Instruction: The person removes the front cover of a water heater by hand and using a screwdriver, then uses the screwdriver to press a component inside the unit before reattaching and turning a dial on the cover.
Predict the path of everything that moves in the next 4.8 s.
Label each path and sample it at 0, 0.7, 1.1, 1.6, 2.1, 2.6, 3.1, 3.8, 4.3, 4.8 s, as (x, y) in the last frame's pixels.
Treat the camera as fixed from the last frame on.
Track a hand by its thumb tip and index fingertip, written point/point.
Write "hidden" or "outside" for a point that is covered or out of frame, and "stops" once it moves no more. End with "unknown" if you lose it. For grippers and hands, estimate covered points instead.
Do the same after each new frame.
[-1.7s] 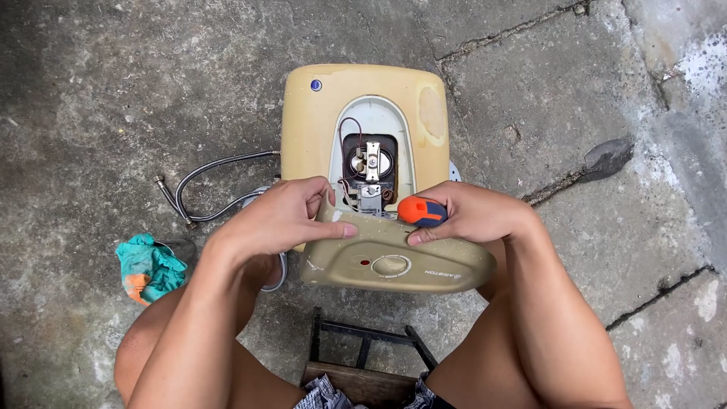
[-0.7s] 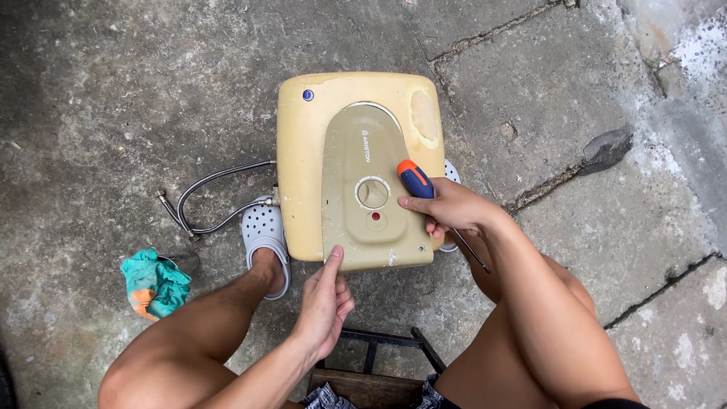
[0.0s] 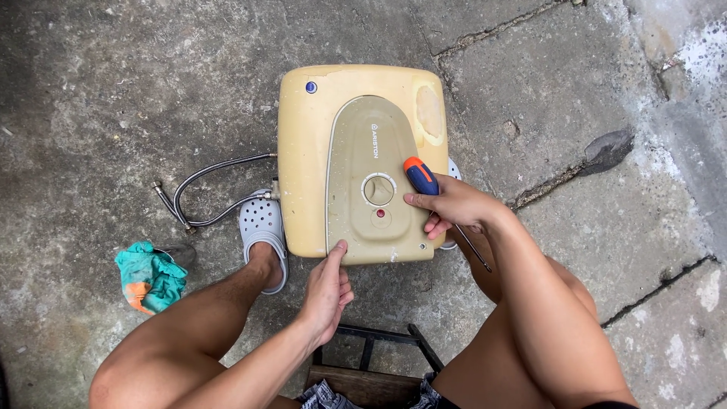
orange and blue screwdriver: (426, 185) (418, 183) (408, 182) (400, 193) (403, 189) (403, 189) (430, 156) (421, 156) (438, 151) (447, 122)
small metal screw: hidden hidden hidden hidden hidden hidden hidden hidden (357, 199) (330, 160)
small metal screw: hidden hidden hidden hidden hidden hidden hidden (369, 216) (356, 223) (356, 223)
left hand: (341, 247)/(347, 248) (343, 238)/(348, 262) (368, 256)/(372, 273) (363, 251)/(375, 268) (361, 249)/(370, 269) (361, 249)/(364, 273) (325, 218)/(338, 226) (372, 220)/(380, 210) (366, 202)/(368, 195) (323, 154)/(329, 150)
right hand: (405, 199)/(413, 195) (401, 196)/(411, 198) (392, 197)/(410, 201) (388, 212)/(409, 219) (400, 212)/(409, 212) (402, 211)/(410, 209) (406, 171)/(431, 180) (397, 172)/(416, 171) (409, 140)/(413, 163) (455, 108)/(439, 114)

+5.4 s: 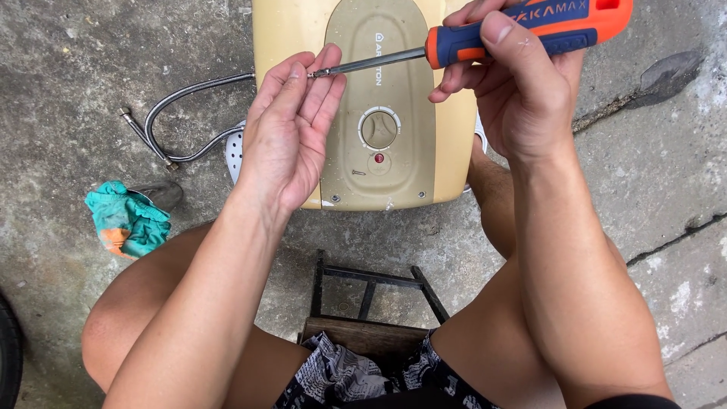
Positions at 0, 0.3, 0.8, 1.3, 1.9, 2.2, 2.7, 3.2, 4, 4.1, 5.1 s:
orange and blue screwdriver: (477, 41) (464, 58) (436, 37) (445, 64) (346, 153) (330, 181) (330, 198) (351, 204) (372, 196) (367, 189) (357, 172)
small metal screw: (312, 75) (308, 76) (323, 70) (365, 117) (328, 197) hidden hidden hidden hidden hidden hidden
left hand: (298, 69)/(307, 60) (294, 70)/(304, 63) (310, 64)/(319, 66) (364, 128)/(357, 128) (297, 200)/(329, 199) (288, 209)/(307, 209) (299, 203)/(305, 210) (295, 175)/(284, 185) (275, 190)/(269, 190) (278, 191)/(272, 191) (295, 206)/(291, 200)
right hand: (487, 24)/(469, 29) (467, 67)/(459, 41) (526, 31)/(498, 25) (554, 12)/(525, 34) (313, 171)/(331, 163) (301, 202)/(320, 182) (302, 215)/(313, 191) (314, 214)/(339, 200) (382, 200)/(374, 199) (384, 198)/(376, 201) (339, 199)/(337, 182)

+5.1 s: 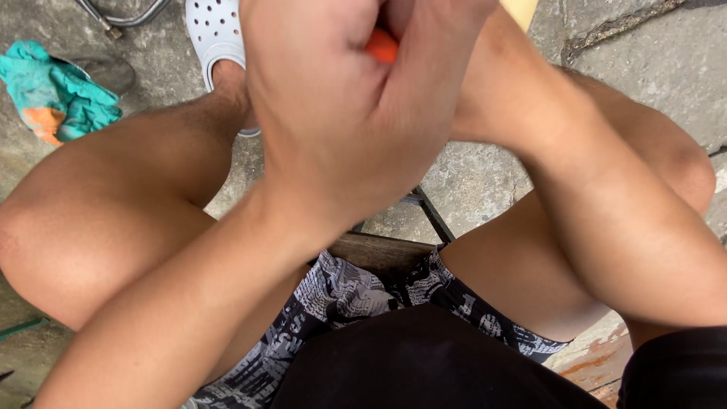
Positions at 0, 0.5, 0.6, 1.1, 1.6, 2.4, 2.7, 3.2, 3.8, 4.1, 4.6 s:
orange and blue screwdriver: (383, 48) (378, 44) (380, 55) (380, 65) (377, 62) (380, 92) (398, 89) (402, 86) (351, 86) (348, 89) (344, 94)
left hand: (290, 98)/(283, 90) (316, 108)/(313, 94) (314, 108)/(309, 93) (387, 104)/(388, 61) (415, 105)/(428, 30) (435, 107)/(468, 95) (507, 65)/(464, 82) (517, 70)/(477, 66) (450, 32)/(400, 100) (485, 48)/(433, 87) (437, 29)/(348, 120)
right hand: (364, 81)/(365, 50) (400, 70)/(392, 60) (373, 104)/(345, 26) (380, 81)/(351, 71) (352, 90)/(394, 57) (368, 98)/(361, 94) (383, 89)/(397, 90) (381, 90)/(367, 85) (368, 88)/(369, 91) (387, 89)/(387, 89) (371, 102)/(356, 98)

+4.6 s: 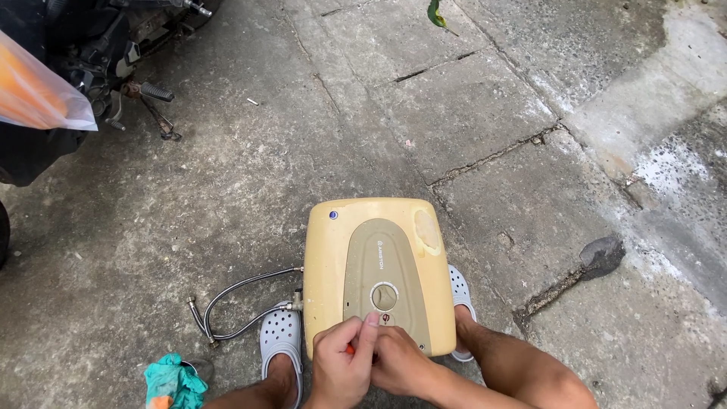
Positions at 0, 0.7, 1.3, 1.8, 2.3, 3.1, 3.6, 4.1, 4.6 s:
orange and blue screwdriver: (350, 350) (358, 356) (362, 362) (370, 360) (366, 355) (361, 346) (363, 346) (365, 345) (372, 347)
left hand: (375, 320)/(350, 355) (387, 331)/(378, 345) (388, 333)/(364, 366) (404, 337)/(385, 359) (397, 346)/(392, 341) (369, 356)/(380, 325) (376, 352)/(358, 347) (375, 356)/(355, 332) (370, 363)/(378, 339)
right hand: (366, 356)/(358, 355) (368, 361)/(360, 358) (371, 370)/(370, 369) (373, 363)/(370, 362) (376, 358)/(370, 357) (376, 353)/(353, 343) (372, 349)/(366, 351) (356, 359)/(367, 354) (378, 354)/(375, 354)

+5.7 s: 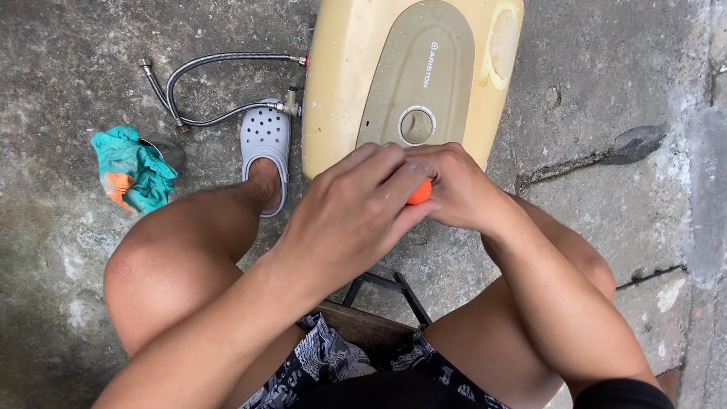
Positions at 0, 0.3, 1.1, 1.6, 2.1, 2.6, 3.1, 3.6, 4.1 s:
orange and blue screwdriver: (418, 192) (418, 186) (352, 211) (362, 208) (374, 201) (389, 204) (381, 200) (369, 203) (372, 200)
left hand: (427, 199)/(415, 183) (425, 220)/(437, 202) (371, 123)/(379, 105) (385, 109)/(396, 88) (356, 117)/(370, 97) (342, 115)/(362, 97) (356, 132)/(372, 113) (359, 131)/(377, 108) (363, 131)/(380, 113)
right hand: (401, 186)/(422, 191) (440, 197)/(408, 168) (357, 227)/(353, 206) (383, 221)/(381, 209) (397, 222)/(391, 197) (387, 220)/(408, 179) (382, 212)/(410, 208) (367, 207)/(399, 224) (394, 212)/(401, 209)

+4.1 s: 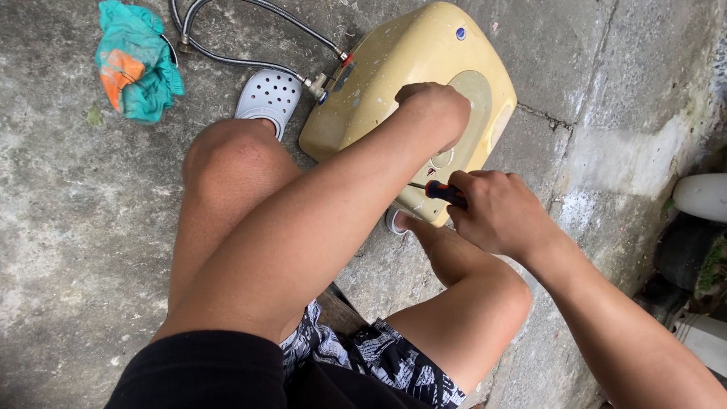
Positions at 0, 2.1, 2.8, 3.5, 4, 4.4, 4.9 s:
orange and blue screwdriver: (444, 192) (435, 129) (474, 185) (470, 171) (483, 175) (470, 176) (481, 182)
left hand: (428, 139)/(438, 132) (369, 194)/(378, 178) (442, 193)/(450, 168) (435, 182)/(446, 159) (448, 191)/(448, 178) (433, 190)/(446, 171) (449, 189)/(454, 181)
right hand: (463, 206)/(466, 206) (455, 162)/(464, 125) (493, 222)/(503, 186) (494, 205)/(501, 174) (491, 198)/(510, 166) (471, 193)/(500, 173) (481, 195)/(501, 166)

